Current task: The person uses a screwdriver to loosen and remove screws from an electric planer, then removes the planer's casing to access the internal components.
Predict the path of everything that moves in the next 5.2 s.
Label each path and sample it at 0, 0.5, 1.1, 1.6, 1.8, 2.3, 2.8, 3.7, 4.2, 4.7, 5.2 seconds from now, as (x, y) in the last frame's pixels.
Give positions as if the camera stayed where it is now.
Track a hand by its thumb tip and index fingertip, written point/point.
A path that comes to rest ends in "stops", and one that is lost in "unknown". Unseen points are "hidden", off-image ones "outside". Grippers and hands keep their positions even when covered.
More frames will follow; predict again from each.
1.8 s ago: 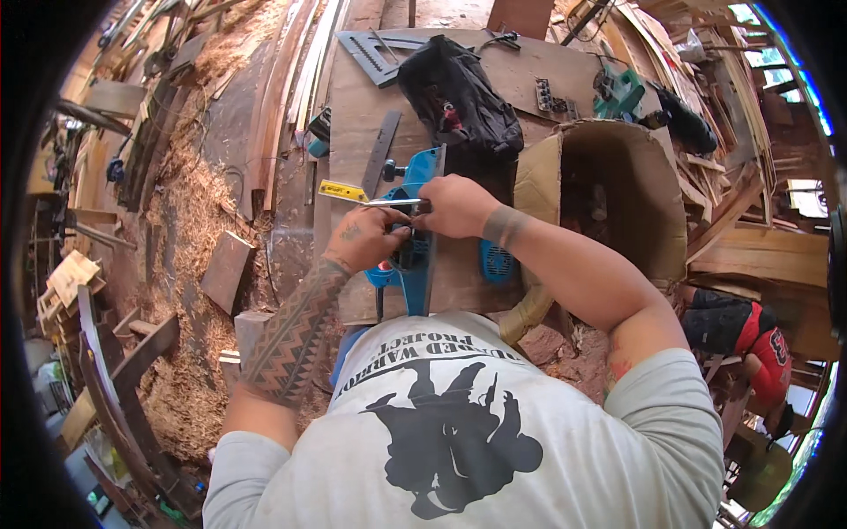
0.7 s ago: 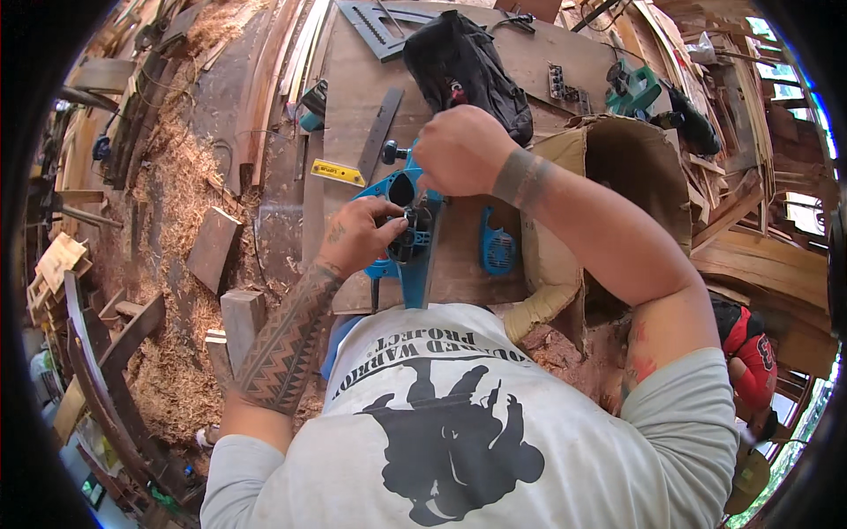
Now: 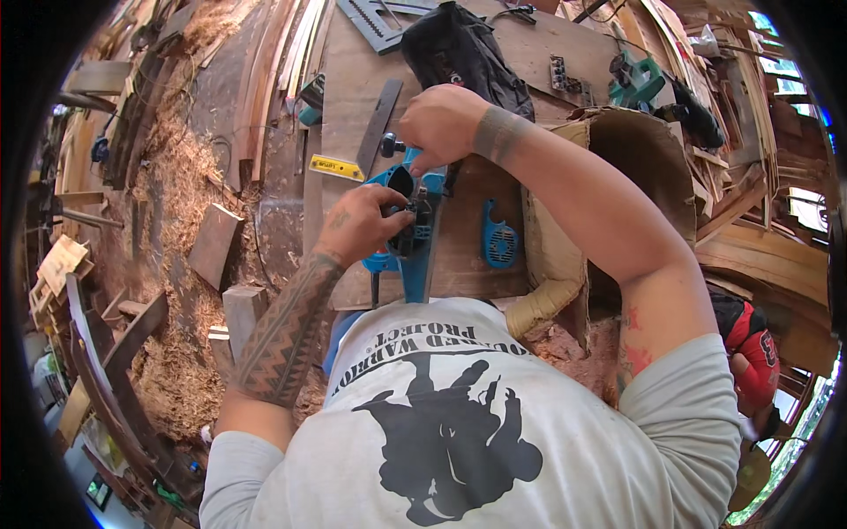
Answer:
slim metal screwdriver: (416, 189) (415, 184) (418, 182) hidden hidden hidden hidden (398, 165) (495, 199) (439, 254) (440, 349)
small black brush holder: hidden hidden hidden hidden hidden hidden hidden (320, 203) (307, 218) (331, 207) (347, 203)
left hand: (408, 213)/(400, 204) (409, 215)/(401, 206) (408, 217)/(403, 205) (406, 214)/(403, 202) (408, 214)/(405, 201) (406, 214)/(405, 202) (405, 214)/(404, 200) (291, 197)/(310, 191) (274, 221)/(284, 203) (299, 209)/(322, 198) (316, 202)/(344, 183)
right hand: (420, 170)/(426, 141) (417, 175)/(426, 148) (420, 173)/(434, 154) (420, 174)/(435, 154) (421, 177)/(434, 155) (414, 179)/(420, 152) (416, 173)/(429, 146) (423, 181)/(445, 175) (375, 285)/(377, 230) (438, 331)/(410, 308) (508, 438)/(437, 329)

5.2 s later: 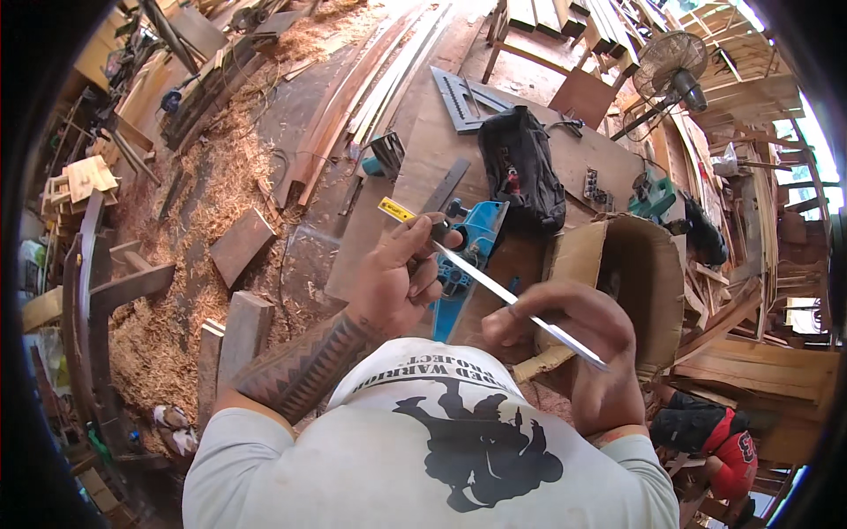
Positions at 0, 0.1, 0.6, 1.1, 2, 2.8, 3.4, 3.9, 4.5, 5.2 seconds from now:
slim metal screwdriver: (519, 304) (557, 338) (539, 273) (563, 285) (518, 267) (557, 294) (559, 297) (562, 295) (557, 299) (556, 306)
small black brush holder: (438, 230) (438, 230) (459, 259) (447, 246) (470, 264) (503, 296) (505, 306) (505, 298) (500, 305) (500, 305)
left hand: (418, 221)/(438, 216) (415, 220)/(437, 219) (434, 251)/(453, 238) (422, 231)/(451, 229) (454, 262)/(466, 257) (471, 309)/(477, 293) (463, 301)/(460, 292) (454, 281)/(455, 283) (465, 304)/(463, 295) (459, 310)/(465, 296)
right hand: (551, 377)/(518, 293) (545, 400)/(528, 321) (541, 266)/(525, 267) (588, 309)/(565, 276) (527, 256)/(515, 269) (495, 313)/(506, 292) (502, 326)/(512, 305) (503, 319)/(514, 298) (494, 325)/(504, 300) (493, 329)/(503, 298)

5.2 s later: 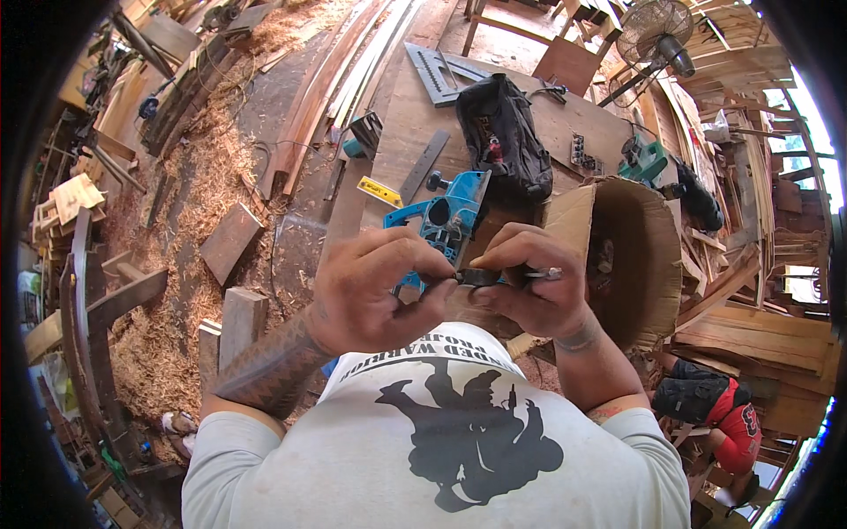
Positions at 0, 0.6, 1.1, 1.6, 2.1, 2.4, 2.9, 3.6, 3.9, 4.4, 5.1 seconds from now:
slim metal screwdriver: (540, 275) (546, 269) (538, 265) (509, 234) (460, 209) (444, 224) (452, 208) (455, 207) (458, 187) (464, 182) hidden
small black brush holder: (479, 278) (485, 273) (476, 265) (455, 237) (466, 218) (452, 232) (460, 219) (459, 217) (463, 204) hidden hidden
tiny carbon brush with spring: (457, 276) (465, 276) (460, 263) (439, 233) (427, 218) (431, 226) (439, 220) (444, 221) (430, 198) (443, 194) (415, 238)
left hand: (435, 285)/(439, 270) (437, 287)/(451, 266) (442, 282)/(453, 256) (439, 242)/(438, 225) (421, 216)/(419, 212) (426, 225)/(427, 220) (433, 220)/(437, 215) (439, 220)/(440, 218) (423, 195)/(427, 197) (439, 192)/(441, 193) (410, 240)/(405, 230)
right hand: (473, 303)/(482, 270) (477, 301)/(484, 267) (469, 293)/(481, 266) (452, 267)/(464, 244) (455, 231)/(471, 222) (455, 244)/(463, 235) (460, 231)/(466, 221) (468, 228)/(468, 221) (457, 220)/(465, 206) (449, 213)/(455, 197) (651, 211)/(657, 220)

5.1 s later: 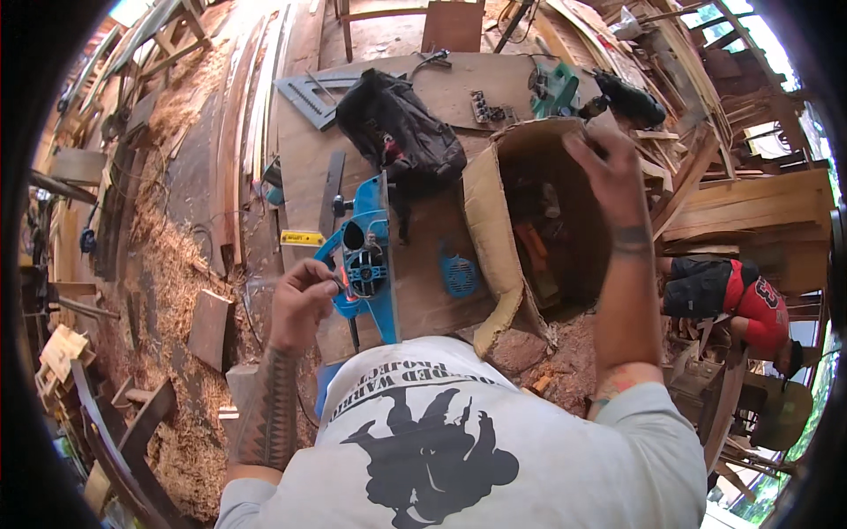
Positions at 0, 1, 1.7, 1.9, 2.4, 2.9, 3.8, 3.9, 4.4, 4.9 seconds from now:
slim metal screwdriver: hidden (627, 193) (632, 166) (653, 117) (552, 59) (575, 147) (552, 188) (550, 186) (553, 184) hidden
tiny carbon brush with spring: (337, 280) hidden hidden hidden hidden hidden hidden (509, 312) (516, 323) (476, 289)
open cardboard box: (549, 225) (552, 223) (553, 203) (567, 181) (497, 101) (505, 102) stops
left hand: (333, 285)/(326, 276) (509, 241)/(490, 251) (486, 220)/(483, 226) (460, 170)/(461, 171) (402, 73)/(398, 77) (394, 62)/(391, 70) (494, 288)/(486, 296) (506, 301)/(497, 306) (522, 331)/(510, 318) (483, 298)/(465, 280)
right hand: (568, 148)/(580, 153) (616, 203)/(625, 198) (621, 173)/(622, 175) (638, 128)/(639, 127) (545, 67)/(553, 66) (569, 159)/(572, 155) (552, 195)/(556, 193) (552, 193)/(556, 193) (552, 190)/(559, 189) (552, 187)/(555, 181)

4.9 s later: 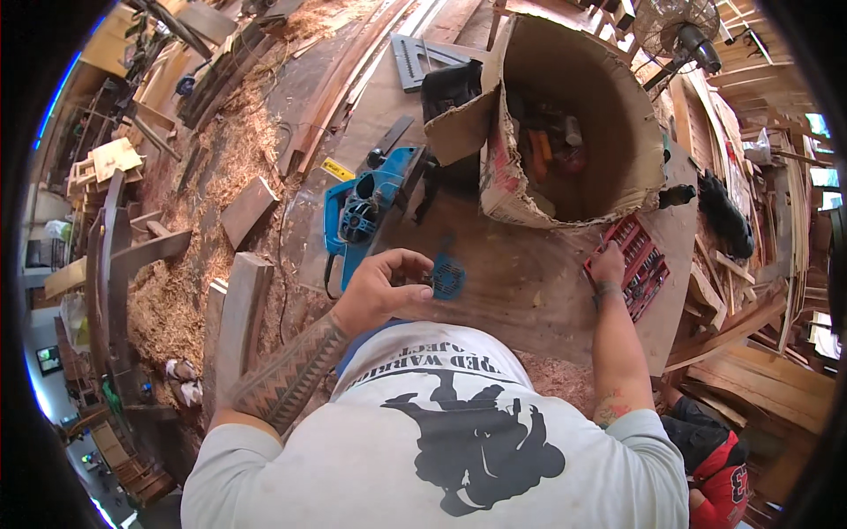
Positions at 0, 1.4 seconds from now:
tiny carbon brush with spring: (431, 283) (448, 318)
left hand: (430, 294)/(428, 270) (434, 335)/(438, 305)
right hand: (597, 252)/(604, 248) (465, 321)/(469, 306)

